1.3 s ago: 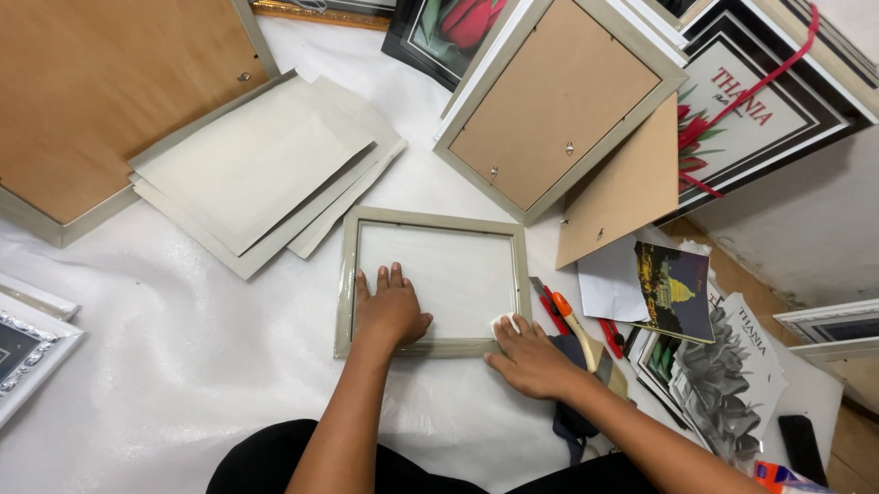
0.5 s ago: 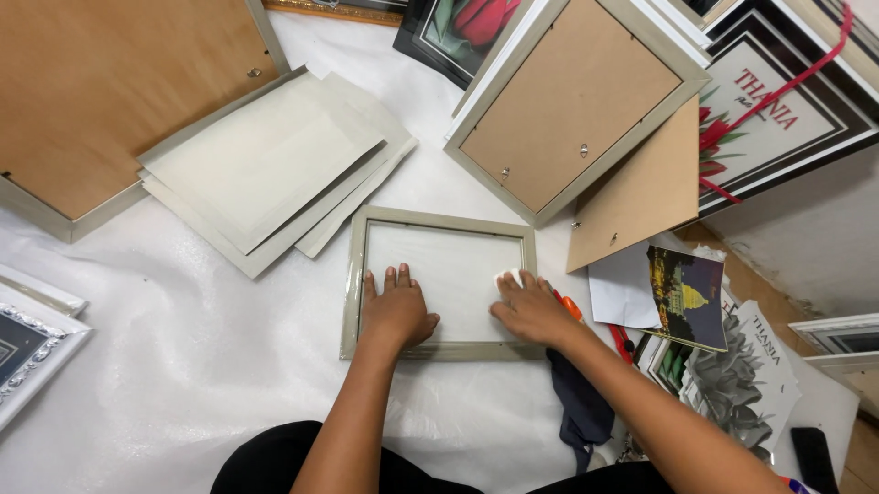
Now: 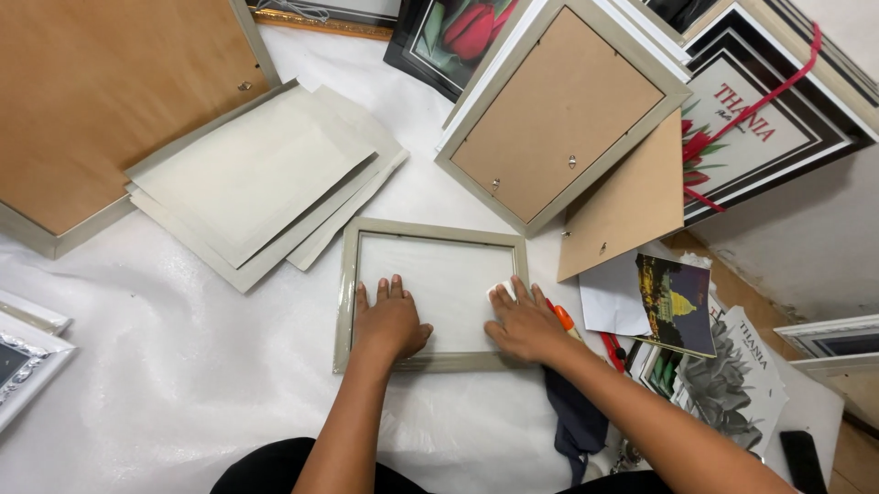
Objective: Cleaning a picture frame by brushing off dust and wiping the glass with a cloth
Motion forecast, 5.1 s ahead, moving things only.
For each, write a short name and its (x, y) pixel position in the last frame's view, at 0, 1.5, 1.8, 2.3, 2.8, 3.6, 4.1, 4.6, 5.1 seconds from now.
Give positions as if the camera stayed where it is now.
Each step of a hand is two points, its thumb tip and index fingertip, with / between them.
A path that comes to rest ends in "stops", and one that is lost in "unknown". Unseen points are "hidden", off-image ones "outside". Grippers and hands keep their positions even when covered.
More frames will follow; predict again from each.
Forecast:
small white wiping cloth: (501, 290) (503, 260) (444, 257) (397, 248) (394, 252) (390, 258) (492, 263) (373, 270) (495, 274)
left hand: (425, 327)/(404, 296) (363, 294)/(341, 288) (353, 293)/(345, 290) (359, 292)/(341, 289) (352, 294)/(341, 290) (363, 292)/(346, 286) (357, 294)/(346, 288) (359, 298)/(345, 288) (348, 302)/(344, 288)
right hand: (488, 323)/(496, 296) (497, 294)/(497, 266) (435, 286)/(437, 266) (378, 278)/(385, 258) (400, 262)/(394, 254) (386, 293)/(390, 257) (478, 279)/(494, 265) (380, 294)/(378, 262) (489, 290)/(497, 275)

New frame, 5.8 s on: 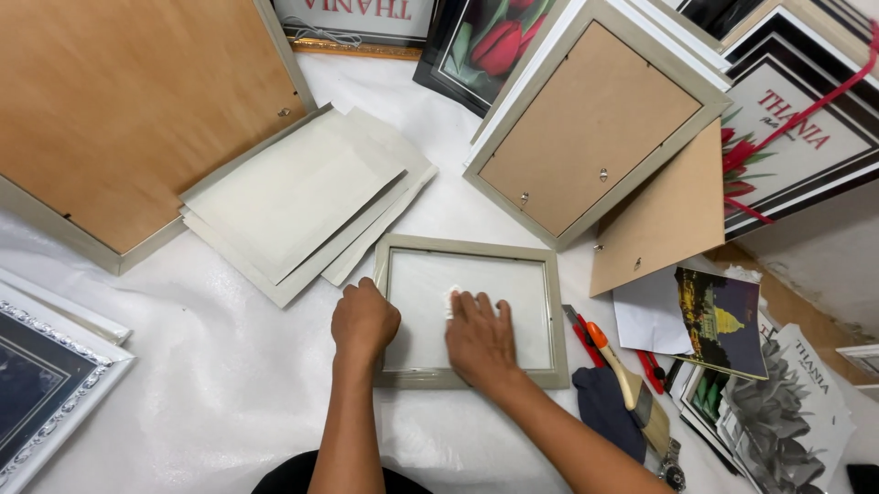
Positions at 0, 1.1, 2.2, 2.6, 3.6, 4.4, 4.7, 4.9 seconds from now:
small white wiping cloth: (453, 302) (533, 311) hidden hidden (468, 351) (547, 364) (487, 357) (416, 352)
left hand: (379, 307)/(371, 302) (551, 362)/(536, 320) (563, 365)/(535, 325) (473, 336)/(423, 315) (514, 366)/(456, 346) (597, 398)/(536, 364) (537, 376)/(472, 354) (477, 366)/(405, 350)
right hand: (453, 324)/(457, 298) (588, 343)/(563, 319) (639, 339)/(609, 310) (633, 341)/(601, 310) (617, 339)/(594, 311) (603, 335)/(586, 308) (599, 340)/(583, 313) (597, 341)/(581, 314)

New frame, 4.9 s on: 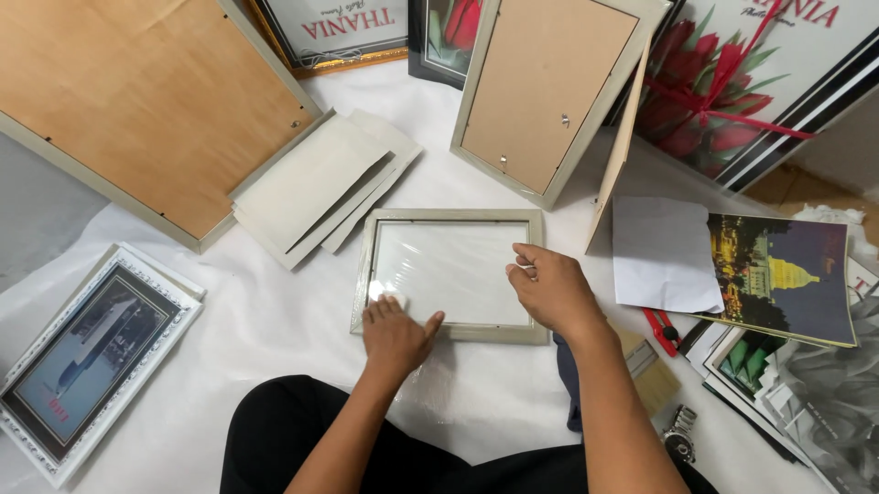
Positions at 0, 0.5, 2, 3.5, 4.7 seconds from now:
small white wiping cloth: (391, 301) (394, 287) (394, 244) (396, 220) (427, 238)
left hand: (442, 311)/(391, 302) (449, 305)/(396, 290) (438, 257)/(397, 246) (454, 252)/(404, 223) (479, 275)/(426, 239)
right hand: (515, 271)/(517, 251) (502, 269)/(504, 251) (494, 275)/(497, 255) (488, 273)/(497, 253) (496, 276)/(499, 256)

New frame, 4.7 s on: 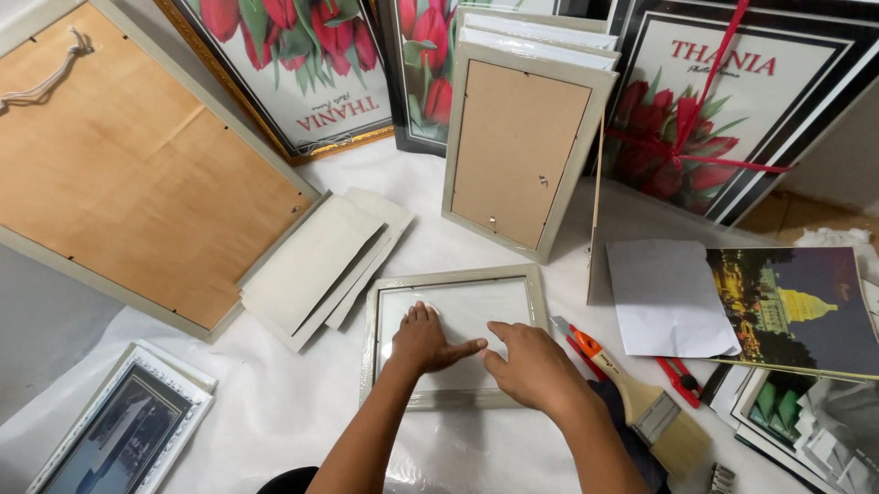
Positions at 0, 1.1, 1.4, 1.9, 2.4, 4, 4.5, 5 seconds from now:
small white wiping cloth: (427, 310) (449, 354) (456, 293) (471, 341) hidden (524, 304) (462, 339) (398, 375)
left hand: (483, 345)/(427, 310) (509, 412)/(447, 351) (500, 336)/(455, 293) (527, 404)/(475, 342) (553, 441)/(512, 373) (533, 341)/(526, 309) (565, 413)/(524, 338) (453, 414)/(400, 373)

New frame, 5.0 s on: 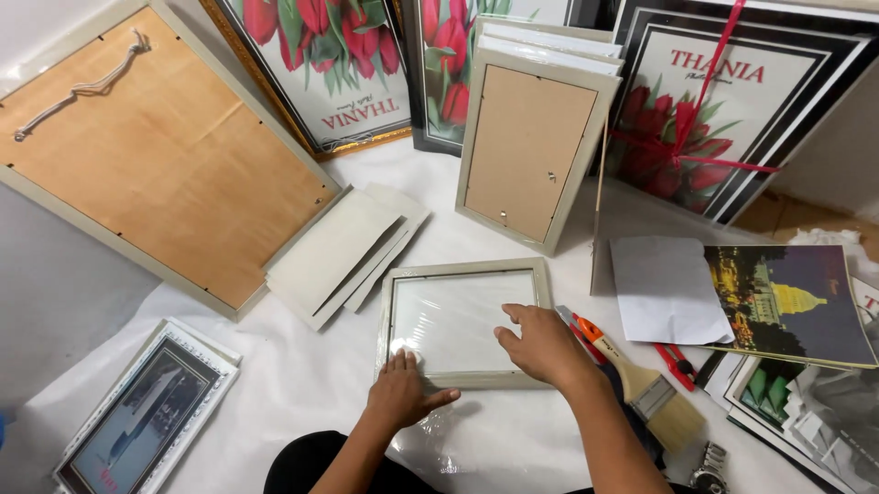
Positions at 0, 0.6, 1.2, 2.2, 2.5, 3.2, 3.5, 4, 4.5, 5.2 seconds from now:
small white wiping cloth: (409, 355) (420, 346) (431, 336) (482, 313) (429, 329) (421, 310) (500, 286) (455, 290) (413, 354) hidden
left hand: (460, 392)/(411, 354) (562, 412)/(529, 350) (481, 369)/(429, 334) (506, 351)/(477, 311) (483, 360)/(423, 327) (497, 344)/(432, 310) (546, 344)/(502, 290) (509, 328)/(459, 290) (473, 399)/(418, 349) (483, 401)/(424, 354)
right hand: (503, 333)/(511, 311) (495, 333)/(499, 310) (494, 335)/(502, 313) (495, 334)/(498, 309) (497, 335)/(505, 313) (502, 320)/(513, 303) (520, 293)/(521, 282) (531, 284)/(531, 275) (526, 293)/(530, 282) (513, 369)/(519, 357)

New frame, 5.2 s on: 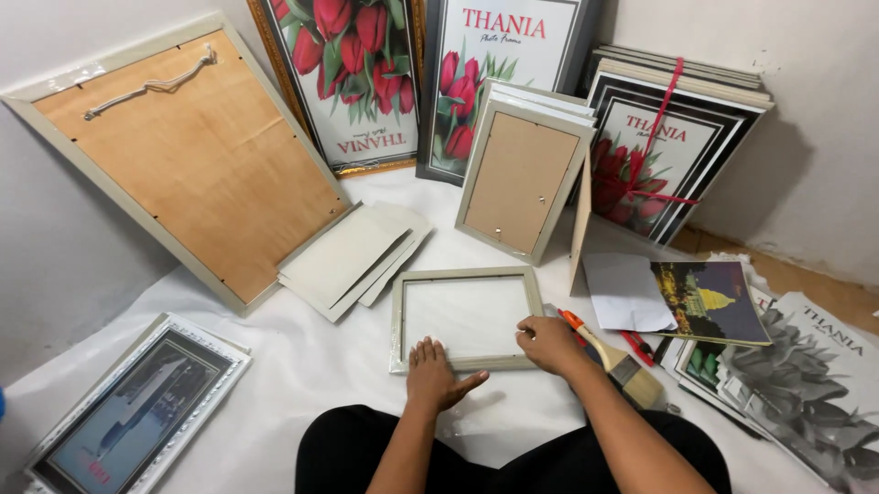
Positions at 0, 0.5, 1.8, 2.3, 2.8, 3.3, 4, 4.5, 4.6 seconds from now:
small white wiping cloth: hidden hidden (401, 327) (405, 315) (478, 302) (409, 341) (451, 344) (403, 301) (402, 291)
left hand: (486, 375)/(432, 343) (482, 370)/(435, 345) (386, 324)/(371, 316) (389, 335)/(379, 324) (398, 336)/(387, 324) stops
right hand: (520, 335)/(521, 331) (521, 353)/(521, 346) (398, 357)/(407, 332) (401, 343)/(406, 323) (470, 326)/(479, 307) (406, 366)/(413, 351) (442, 364)/(456, 347) (404, 321)/(404, 303) (407, 316)/(404, 297)

